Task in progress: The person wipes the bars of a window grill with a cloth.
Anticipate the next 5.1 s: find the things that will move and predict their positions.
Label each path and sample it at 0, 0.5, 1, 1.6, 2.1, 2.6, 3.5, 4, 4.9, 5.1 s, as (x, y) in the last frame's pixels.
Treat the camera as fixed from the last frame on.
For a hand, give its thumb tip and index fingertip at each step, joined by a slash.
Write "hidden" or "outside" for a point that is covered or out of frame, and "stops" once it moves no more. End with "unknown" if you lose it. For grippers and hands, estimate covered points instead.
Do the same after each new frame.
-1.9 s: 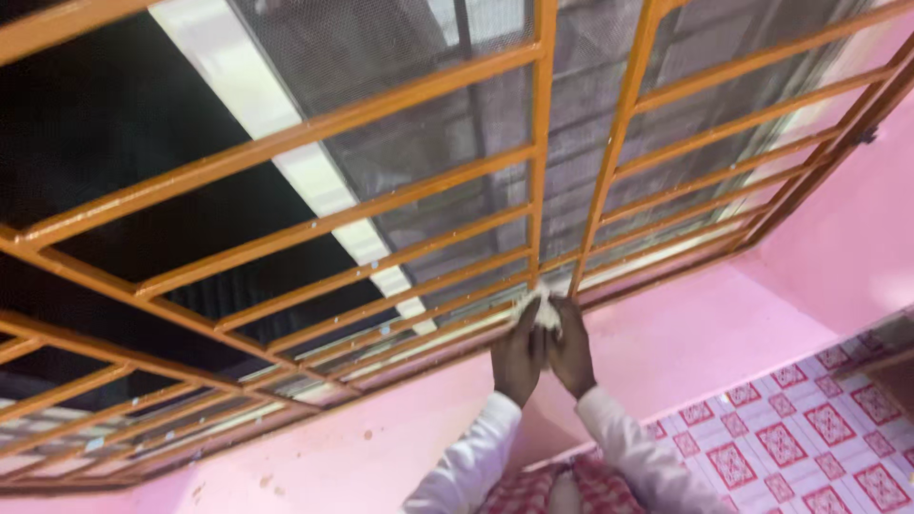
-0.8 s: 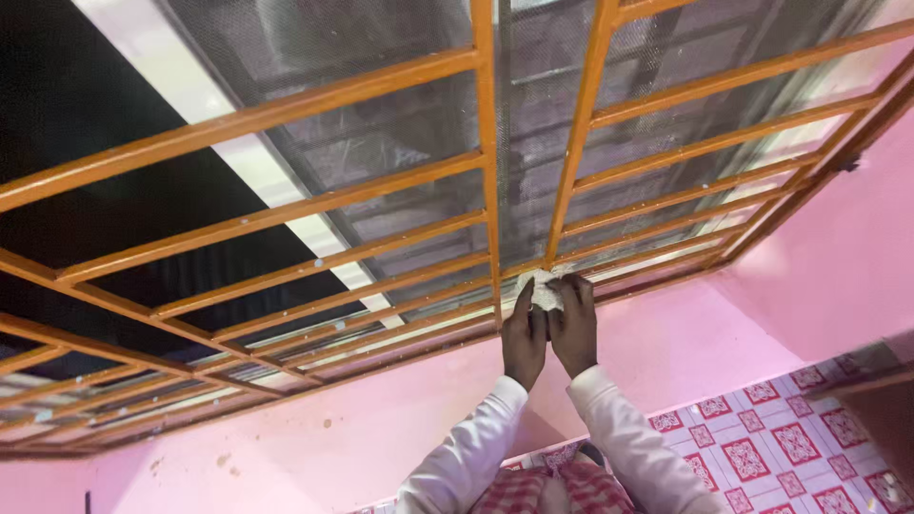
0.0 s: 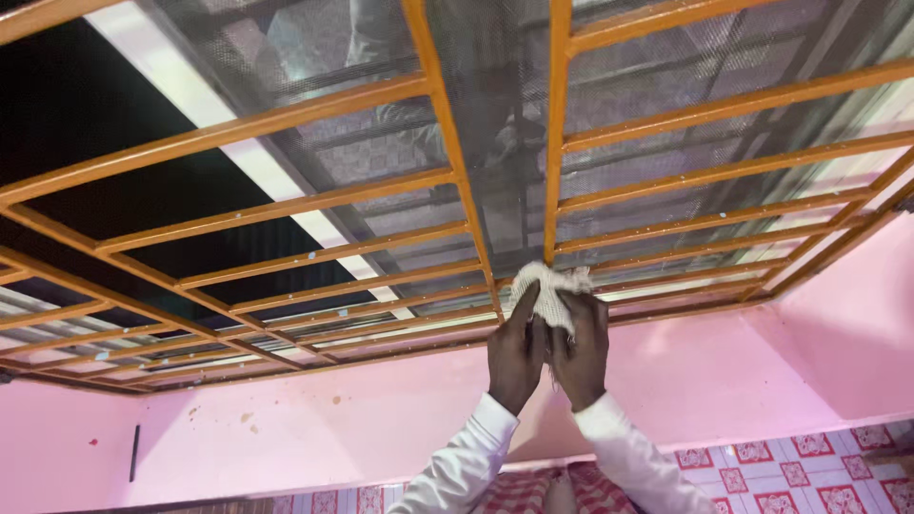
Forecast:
white frayed cloth: (548, 296) (509, 287) (557, 220) (558, 238) (555, 260) (643, 227) (813, 206) (603, 248) (617, 272) (667, 256)
left hand: (538, 319)/(532, 286) (503, 321)/(496, 280) (550, 254)/(548, 192) (540, 263)/(538, 218) (535, 288)/(522, 244) (636, 250)/(634, 194) (806, 235)/(819, 188) (592, 288)/(594, 243) (601, 291)/(602, 247) (654, 273)/(656, 228)
right hand: (558, 326)/(561, 296) (518, 315)/(516, 278) (570, 254)/(568, 214) (567, 271)/(568, 236) (578, 291)/(578, 252) (669, 272)/(683, 223) (793, 233)/(826, 208) (598, 290)/(612, 251) (620, 310)/(626, 262) (672, 295)/(678, 248)

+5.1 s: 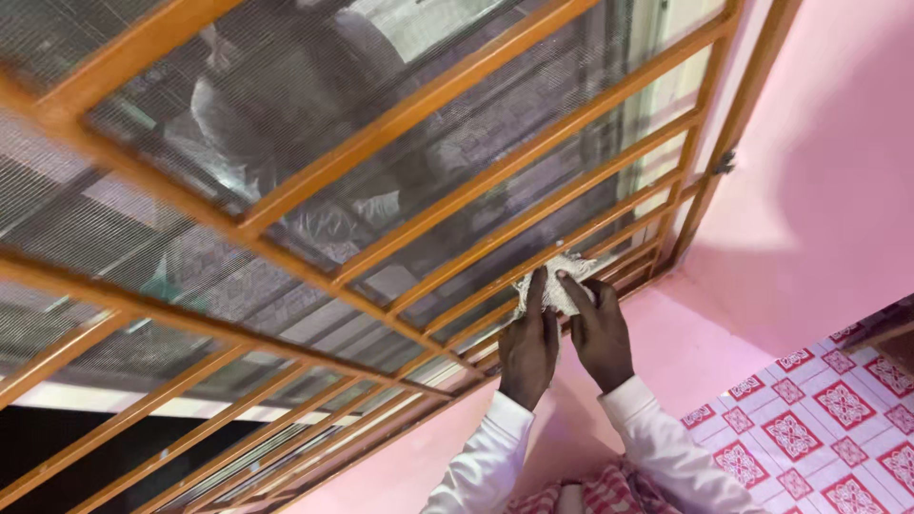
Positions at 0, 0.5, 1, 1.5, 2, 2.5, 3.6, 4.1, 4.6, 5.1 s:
white frayed cloth: (557, 286) (641, 243) (657, 195) (641, 252) (615, 264) (504, 349) (639, 292) (640, 282) (624, 303) (516, 376)
left hand: (552, 306)/(535, 265) (641, 255)/(631, 224) (660, 229)/(646, 192) (643, 283)/(642, 254) (600, 305)/(598, 266) (508, 381)/(487, 344) (636, 323)/(628, 282) (640, 321)/(633, 278) (619, 337)/(610, 303) (523, 403)/(507, 377)
right hand: (580, 317)/(563, 274) (665, 266)/(664, 231) (682, 216)/(682, 169) (656, 262)/(662, 237) (617, 287)/(639, 249) (514, 370)/(513, 329) (651, 315)/(664, 279) (641, 293)/(649, 263) (618, 322)/(638, 292) (521, 390)/(524, 369)

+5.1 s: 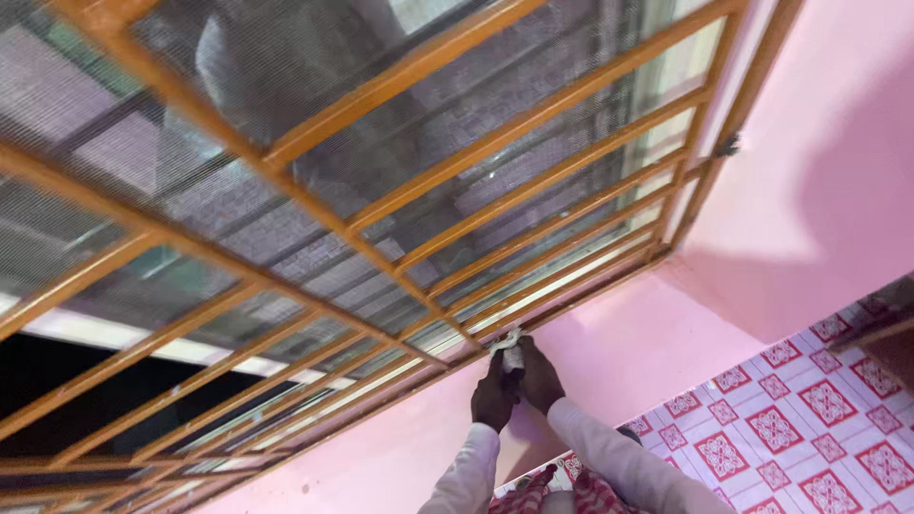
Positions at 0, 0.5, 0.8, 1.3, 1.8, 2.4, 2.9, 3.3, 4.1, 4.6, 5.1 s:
white frayed cloth: (510, 350) (471, 390) (462, 376) (381, 314) (445, 350) (362, 240) (447, 360) (412, 360) (343, 359) (380, 386) (376, 420)
left hand: (515, 375)/(501, 351) (473, 417)/(462, 389) (471, 395)/(463, 372) (379, 343)/(365, 311) (435, 364)/(430, 352) (358, 276)/(330, 242) (446, 396)/(427, 371) (410, 396)/(390, 376) (338, 383)/(327, 368) (376, 409)/(368, 391) (372, 446)/(360, 427)
right hand: (513, 363)/(517, 344) (484, 407)/(479, 371) (468, 391)/(461, 365) (418, 346)/(395, 318) (467, 362)/(449, 332) (417, 273)/(375, 235) (481, 371)/(457, 341) (449, 369)/(421, 334) (366, 351)/(352, 340) (414, 398)/(387, 368) (399, 428)/(382, 406)

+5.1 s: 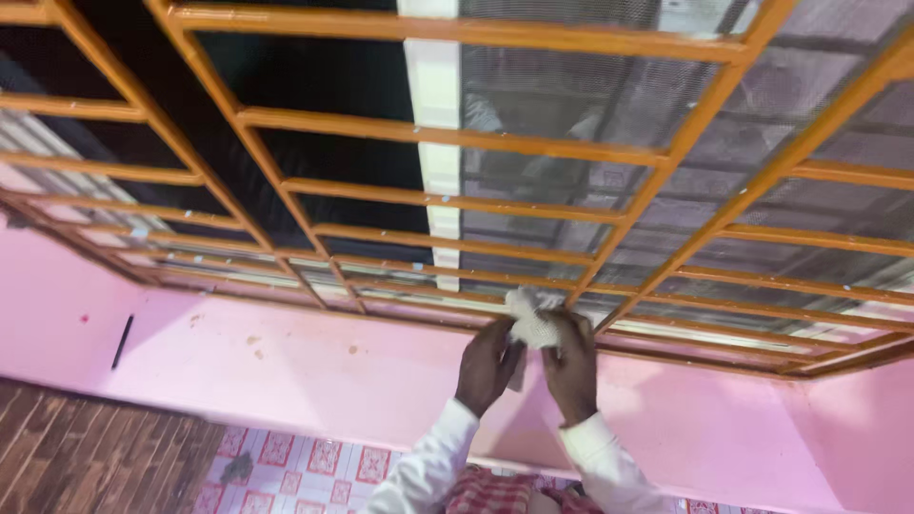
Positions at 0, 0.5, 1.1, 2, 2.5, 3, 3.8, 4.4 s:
white frayed cloth: (533, 320) (503, 296) (350, 282) (473, 316) (570, 374) (550, 338) (489, 409) (376, 366)
left hand: (520, 339)/(516, 316) (489, 316)/(485, 296) (361, 302)/(351, 291) (492, 355)/(485, 338) (570, 392)/(554, 385) (547, 352)/(536, 338) (462, 425)/(453, 408) (353, 376)/(348, 354)
right hand: (544, 340)/(544, 312) (521, 322)/(518, 283) (363, 296)/(351, 258) (489, 340)/(473, 297) (586, 391)/(579, 355) (564, 357)/(562, 316) (511, 411)/(503, 390) (377, 404)/(382, 344)

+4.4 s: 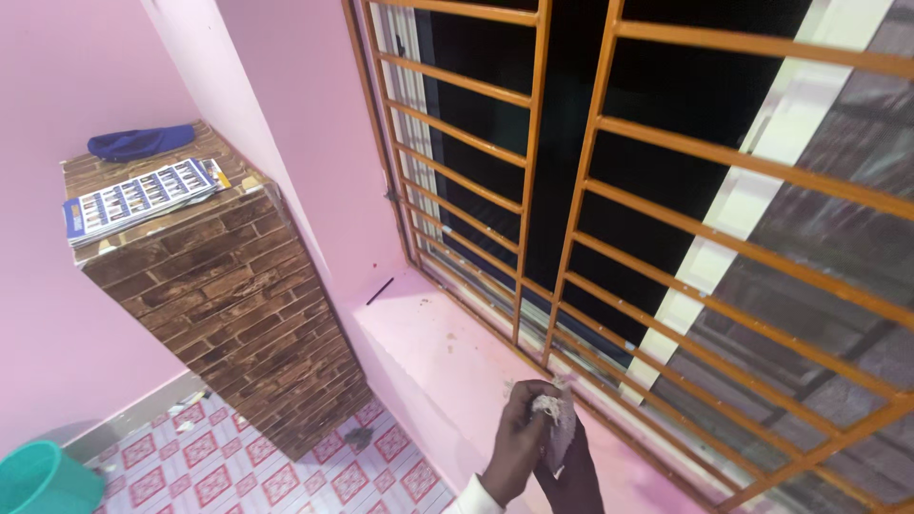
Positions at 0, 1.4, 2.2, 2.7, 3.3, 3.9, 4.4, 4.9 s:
white frayed cloth: (557, 421) (627, 108) (635, 199) (667, 215) (867, 344) (874, 329) (881, 316) (657, 213)
left hand: (546, 415)/(553, 396) (611, 114)/(637, 86) (598, 219)/(618, 205) (663, 223)/(674, 172) (873, 329)/(855, 303) outside (762, 273)/(774, 243) (592, 223)/(605, 197)
right hand: (531, 453)/(562, 408) (628, 118)/(635, 81) (630, 231)/(616, 192) (688, 235)/(691, 187) (859, 378)/(913, 313) (885, 383)/outside (751, 302)/(795, 239) (596, 249)/(615, 196)

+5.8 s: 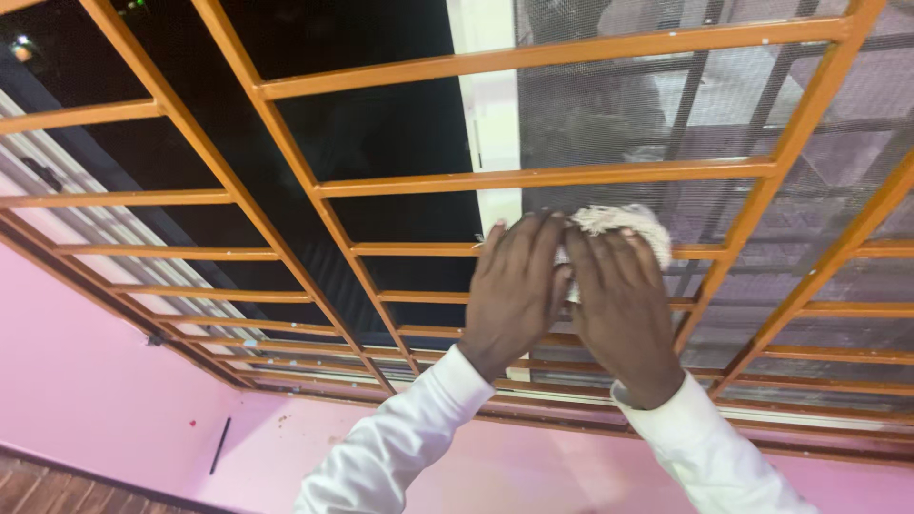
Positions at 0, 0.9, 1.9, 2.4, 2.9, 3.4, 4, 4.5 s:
white frayed cloth: (617, 236) (550, 227) (419, 271) (566, 293) (635, 298) (480, 288) (427, 292) (466, 318)
left hand: (566, 269)/(556, 218) (495, 268)/(490, 225) (391, 299)/(394, 276) (548, 312)/(537, 276) (619, 324)/(616, 280) (445, 302)/(446, 266) (407, 349)/(407, 319) (483, 349)/(480, 314)
right hand: (575, 290)/(574, 227) (493, 281)/(511, 222) (434, 310)/(424, 274) (566, 326)/(554, 284) (627, 327)/(629, 287) (466, 318)/(463, 274) (430, 360)/(431, 321) (494, 357)/(491, 319)

